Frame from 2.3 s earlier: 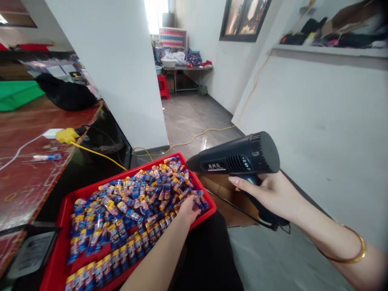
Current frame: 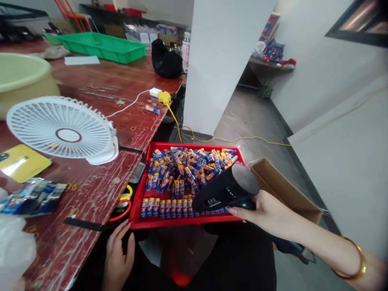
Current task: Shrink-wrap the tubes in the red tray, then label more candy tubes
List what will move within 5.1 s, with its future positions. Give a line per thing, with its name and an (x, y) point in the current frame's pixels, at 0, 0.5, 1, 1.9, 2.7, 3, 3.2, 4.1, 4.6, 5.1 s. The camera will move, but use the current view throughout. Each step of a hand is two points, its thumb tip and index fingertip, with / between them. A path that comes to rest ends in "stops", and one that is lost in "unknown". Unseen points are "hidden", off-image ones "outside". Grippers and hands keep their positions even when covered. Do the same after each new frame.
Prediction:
black heat gun: (233, 191) (195, 194) (193, 189) (338, 207) (342, 212) (284, 180) (230, 163) (268, 180) (202, 179) (214, 175)
row of blue candy tubes with yellow caps: (185, 208) (185, 208) (185, 208) (196, 205) (204, 208) (204, 208) (204, 208) (204, 207) (205, 209) (194, 208)
left hand: (133, 236)/(133, 223) (130, 238)/(130, 226) (134, 234)/(133, 223) (190, 205)/(189, 199) (173, 169)/(172, 163) (160, 201)/(156, 193) (154, 207)/(147, 201) (188, 198)/(186, 201) (151, 224)/(151, 231) (161, 212)/(148, 206)
right hand: (230, 208)/(222, 197) (195, 213)/(189, 196) (194, 210)/(189, 192) (326, 226)/(306, 207) (331, 236)/(310, 209) (276, 199)/(262, 183) (227, 181)/(222, 166) (262, 198)/(251, 178) (205, 199)/(201, 183) (211, 197)/(209, 181)

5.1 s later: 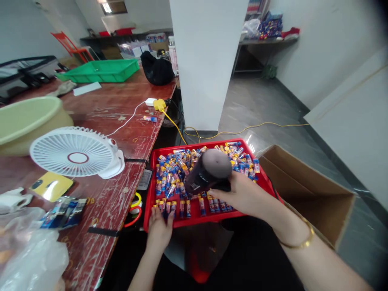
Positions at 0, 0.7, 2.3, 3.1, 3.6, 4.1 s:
black heat gun: (211, 173) (209, 202) (373, 193) (298, 190) (310, 187) (319, 184)
row of blue candy tubes with yellow caps: (200, 207) (190, 216) (214, 204) (190, 207) (212, 201) (202, 201)
left hand: (172, 214)/(161, 209) (188, 264)/(191, 248) (232, 212)/(245, 210) (189, 200)/(184, 205) (245, 205)/(255, 204) (198, 207)/(209, 205)
right hand: (211, 194)/(208, 180) (209, 218)/(204, 202) outside/(385, 249) (329, 250)/(299, 218) unknown

